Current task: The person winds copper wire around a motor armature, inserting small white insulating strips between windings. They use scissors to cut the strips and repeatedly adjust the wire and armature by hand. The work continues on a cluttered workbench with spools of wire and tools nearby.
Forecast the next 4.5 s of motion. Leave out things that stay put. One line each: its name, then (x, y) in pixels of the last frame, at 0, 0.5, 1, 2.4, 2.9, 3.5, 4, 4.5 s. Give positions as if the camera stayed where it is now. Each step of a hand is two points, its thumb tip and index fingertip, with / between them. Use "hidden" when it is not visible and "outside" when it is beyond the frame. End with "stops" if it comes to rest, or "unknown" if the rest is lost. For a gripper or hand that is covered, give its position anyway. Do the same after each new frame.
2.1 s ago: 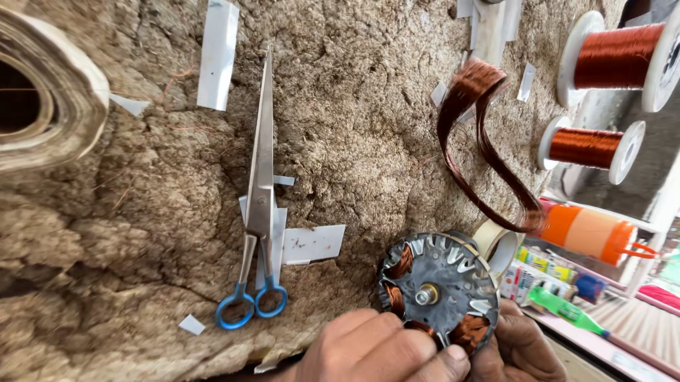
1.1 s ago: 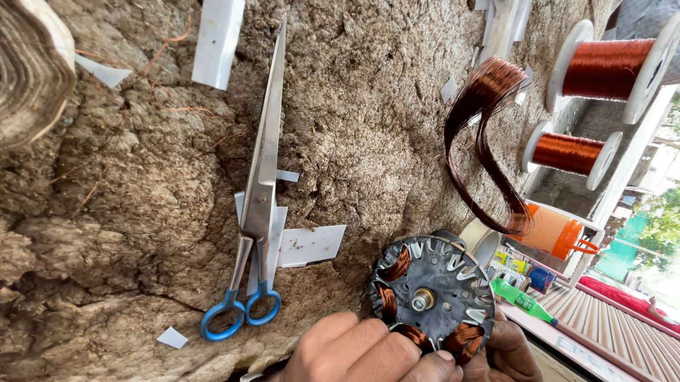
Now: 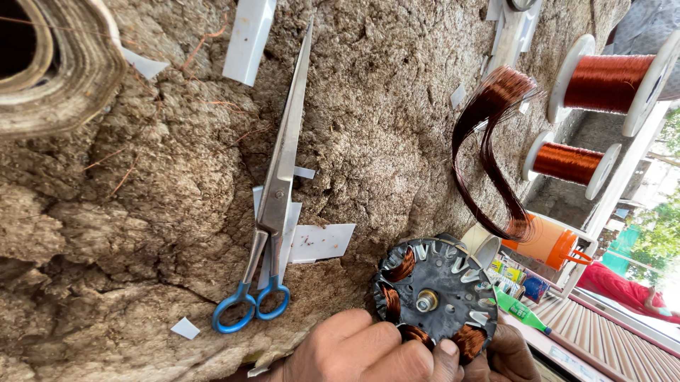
motor armature with copper windings: (436, 299) (386, 282) (350, 280) (350, 289) (358, 291) (332, 276) (325, 273) (325, 261)
white rectangular insulation piece: (472, 133) (472, 133) (472, 133) (472, 133) (472, 133) (472, 133) (429, 118) (432, 129)
left hand: (445, 350)/(416, 368) (414, 362)/(414, 335) (366, 332)/(374, 317) (370, 316)/(375, 309) (383, 322)/(386, 313) (342, 321)/(340, 292) (316, 334)/(314, 311) (377, 335)/(385, 321)
right hand: (474, 334)/(474, 322) (413, 323)/(418, 313) (374, 305)/(376, 291) (379, 321)/(399, 314) (386, 324)/(403, 317) (471, 156)/(472, 139) (430, 132)/(431, 123) (439, 136)/(437, 126)

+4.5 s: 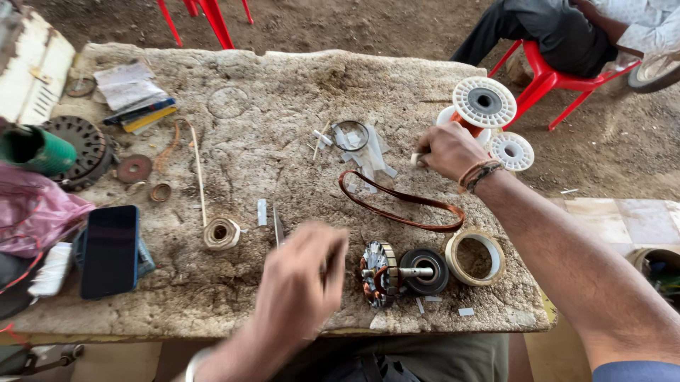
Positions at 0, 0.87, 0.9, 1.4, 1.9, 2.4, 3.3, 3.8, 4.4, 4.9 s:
blue-handled scissors: (278, 228) (278, 228) (278, 228) (278, 228) (278, 228) (278, 228) (278, 228) (297, 275) (303, 289) (341, 283)
small white insulating strip: hidden (346, 130) (346, 131) (277, 295) (254, 321) (258, 316) (251, 313) (253, 317) (263, 303) (250, 292)
left hand: (349, 241)/(350, 232) (354, 123)/(350, 132) (355, 122)/(352, 132) (267, 304)/(273, 297) (250, 337)/(258, 323) (257, 331)/(264, 320) (241, 325)/(246, 317) (243, 324)/(247, 319) (250, 309)/(253, 307) (238, 298)/(240, 295)
right hand: (409, 158)/(409, 156) (479, 261)/(467, 237) (477, 273)/(466, 249) (300, 328)/(299, 309) (262, 321)/(257, 304) (261, 316)/(258, 301) (286, 294)/(292, 282) (301, 325)/(318, 324) (310, 341)/(330, 338) (333, 346)/(333, 357)

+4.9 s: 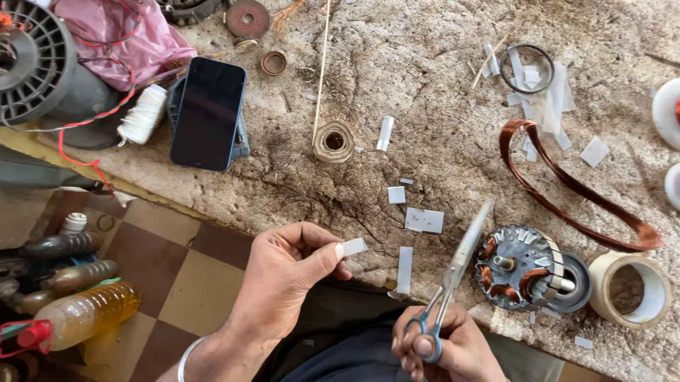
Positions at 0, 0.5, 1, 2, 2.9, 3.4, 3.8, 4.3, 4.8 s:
blue-handled scissors: (454, 274) (382, 294) (378, 294) (373, 297) (391, 220) stops
small white insulating strip: (354, 247) (359, 245) (357, 249) (346, 250) (330, 232) (383, 292) (448, 360) outside (551, 295)
left hand: (339, 250)/(340, 246) (347, 243)/(347, 245) (347, 248)/(347, 252) (340, 249)/(338, 252) (322, 236)/(323, 227) (369, 302)/(368, 298) (419, 370)/(435, 348) outside/(500, 369) (512, 310)/(511, 269)
right hand: (421, 337)/(409, 342) (383, 370)/(389, 365) (378, 367)/(395, 362) (374, 356)/(403, 360) (405, 287)/(406, 281) (403, 319)/(405, 285) (464, 367)/(476, 351) outside (546, 314)/(574, 296)

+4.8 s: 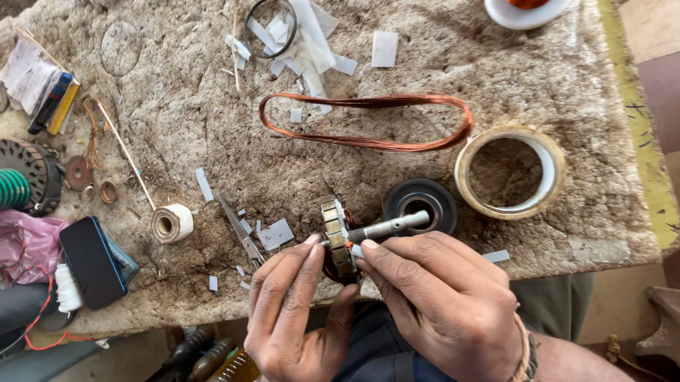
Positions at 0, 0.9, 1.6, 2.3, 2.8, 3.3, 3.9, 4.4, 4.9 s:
small white insulating strip: (357, 250) (361, 239) (356, 236) (354, 247) (354, 249) (356, 250) (356, 250) (355, 250) (364, 258)
left hand: (356, 276)/(317, 245) (363, 276)/(329, 244) (363, 273)/(329, 239) (369, 290)/(328, 254) (371, 297)/(331, 262) (373, 296)/(337, 256) (374, 302)/(329, 264) (375, 300)/(335, 268) (372, 305)/(329, 259)
right hand: (377, 267)/(369, 242) (369, 251)/(370, 233) (371, 249)/(367, 228) (370, 269)/(364, 246) (377, 284)/(364, 260) (382, 259)/(360, 232) (377, 268)/(365, 245) (378, 263)/(365, 248) (374, 269)/(379, 248)

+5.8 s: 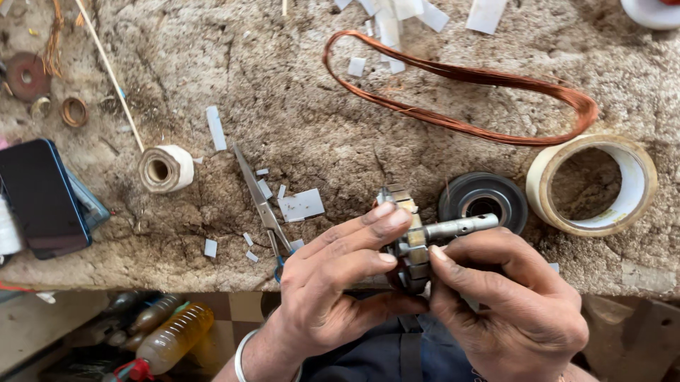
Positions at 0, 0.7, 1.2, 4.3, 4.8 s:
motor armature with copper windings: (406, 240) (401, 240) (397, 237) (387, 198) (391, 205)
small white insulating strip: (425, 250) (417, 241) (410, 235) hidden hidden
left hand: (425, 308)/(385, 252) (425, 310)/(396, 247) (399, 275)/(375, 247) unknown
right hand: (426, 278)/(436, 253) (431, 274)/(446, 256) (444, 259)/(453, 237) (417, 224)/(412, 217) (412, 234)/(415, 221)

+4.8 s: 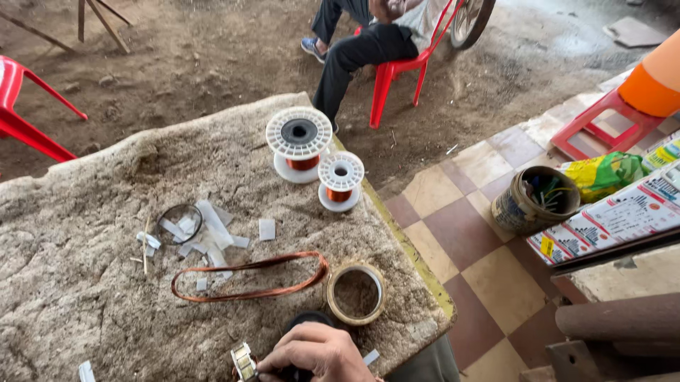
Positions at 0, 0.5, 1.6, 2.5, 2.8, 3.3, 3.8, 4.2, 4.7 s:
motor armature with copper windings: (244, 363) (254, 378) stops
right hand: (270, 378)/(270, 367) (290, 380)/(288, 360) outside outside outside outside outside outside outside/(296, 381)

